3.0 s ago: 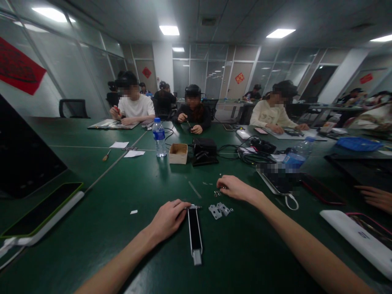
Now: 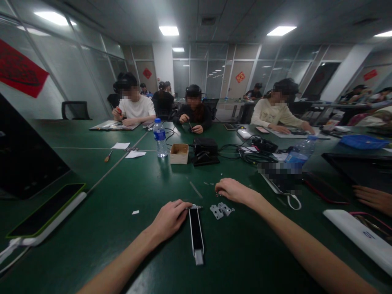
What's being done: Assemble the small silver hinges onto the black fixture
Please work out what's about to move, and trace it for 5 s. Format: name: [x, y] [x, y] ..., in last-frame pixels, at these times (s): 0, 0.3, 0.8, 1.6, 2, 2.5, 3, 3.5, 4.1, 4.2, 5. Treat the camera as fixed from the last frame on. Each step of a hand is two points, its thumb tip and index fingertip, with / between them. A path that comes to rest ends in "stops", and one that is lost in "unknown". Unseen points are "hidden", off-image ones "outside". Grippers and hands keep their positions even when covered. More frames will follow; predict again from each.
small silver washer: hidden [219, 192] [221, 194] [203, 206] [201, 207] hidden hidden hidden hidden hidden hidden
right hand: [219, 192]/[216, 192] [220, 192]/[219, 191] [223, 195]/[222, 194] [204, 209]/[205, 208] [201, 212]/[202, 208] [227, 204]/[225, 200] [238, 210]/[237, 206] [240, 194]/[237, 195] [239, 187]/[237, 188] [237, 185]/[236, 186] [235, 190]/[232, 184]

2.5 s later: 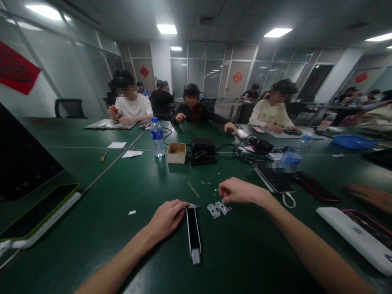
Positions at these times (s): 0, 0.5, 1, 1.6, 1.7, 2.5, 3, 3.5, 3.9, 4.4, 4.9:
small silver nut: hidden hidden hidden hidden hidden [229, 186] [211, 186] [198, 205] [198, 206] [197, 206] hidden
right hand: [224, 204]/[222, 199] [235, 209]/[234, 205] [237, 193]/[234, 194] [236, 187]/[235, 188] [234, 184]/[233, 185] [232, 189]/[230, 183] [218, 191]/[212, 189] [201, 206]/[198, 206] [201, 209]/[197, 206] [199, 210]/[197, 206] [208, 195]/[206, 190]

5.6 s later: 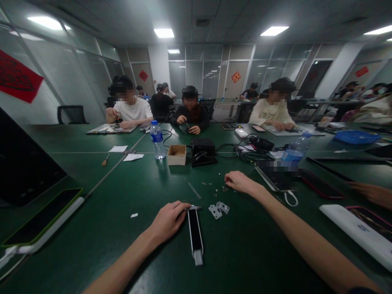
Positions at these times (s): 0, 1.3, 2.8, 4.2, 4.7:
small silver nut: [225, 183] [200, 206] hidden hidden hidden
small silver washer: hidden hidden [227, 188] [217, 194] [191, 203]
right hand: [227, 184]/[227, 184] [203, 208]/[200, 208] [229, 188]/[228, 187] [219, 197]/[219, 197] [193, 206]/[193, 206]

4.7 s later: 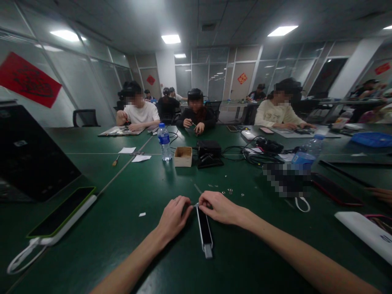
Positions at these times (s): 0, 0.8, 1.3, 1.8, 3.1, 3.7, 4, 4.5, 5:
small silver washer: hidden hidden hidden hidden [231, 190] [229, 189] [229, 188] [196, 207] hidden
right hand: [200, 207]/[200, 207] [211, 205]/[210, 205] [210, 206]/[209, 207] [209, 206]/[210, 207] [236, 189]/[233, 188] [233, 189]/[229, 190] [232, 189]/[231, 189] [200, 208]/[197, 206] [200, 204]/[199, 201]

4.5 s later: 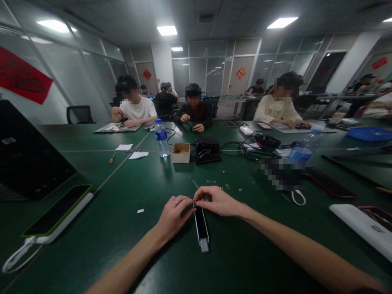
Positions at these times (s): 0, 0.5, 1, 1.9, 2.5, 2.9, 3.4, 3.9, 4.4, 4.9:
black fixture with silver frame: [201, 225] [200, 223] [200, 223] [200, 223] [201, 224] [202, 226] [211, 222] [219, 216] stops
left hand: [193, 208]/[194, 204] [189, 206]/[191, 204] [185, 206]/[187, 205] [187, 204]/[191, 202] [188, 202]/[191, 202] [189, 202]/[190, 205] [192, 209]/[193, 210] [193, 217]/[197, 218] [198, 225]/[202, 225] [200, 227]/[201, 225]
right hand: [197, 204]/[195, 202] [198, 200]/[197, 197] [206, 202]/[206, 202] [206, 202]/[205, 202] [207, 203]/[205, 203] [205, 204]/[204, 204] [204, 200]/[202, 202] [204, 205]/[202, 207] stops

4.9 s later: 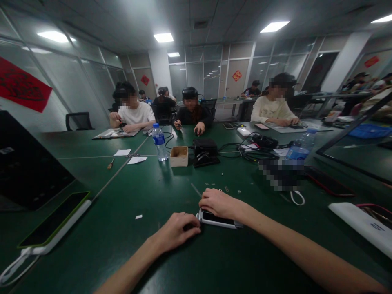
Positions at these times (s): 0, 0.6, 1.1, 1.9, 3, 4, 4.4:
black fixture with silver frame: [219, 220] [218, 220] [218, 219] [220, 221] [201, 230] stops
left hand: [200, 232]/[200, 230] [199, 229]/[200, 230] [199, 226]/[198, 233] [201, 235]/[201, 231] [188, 211]/[191, 211] [186, 210]/[189, 205] [186, 210]/[188, 205]
right hand: [203, 208]/[202, 209] [203, 208]/[202, 209] [203, 208]/[203, 210] [206, 212]/[204, 212] [205, 210]/[207, 208] [231, 188]/[228, 190] [232, 191]/[228, 190]

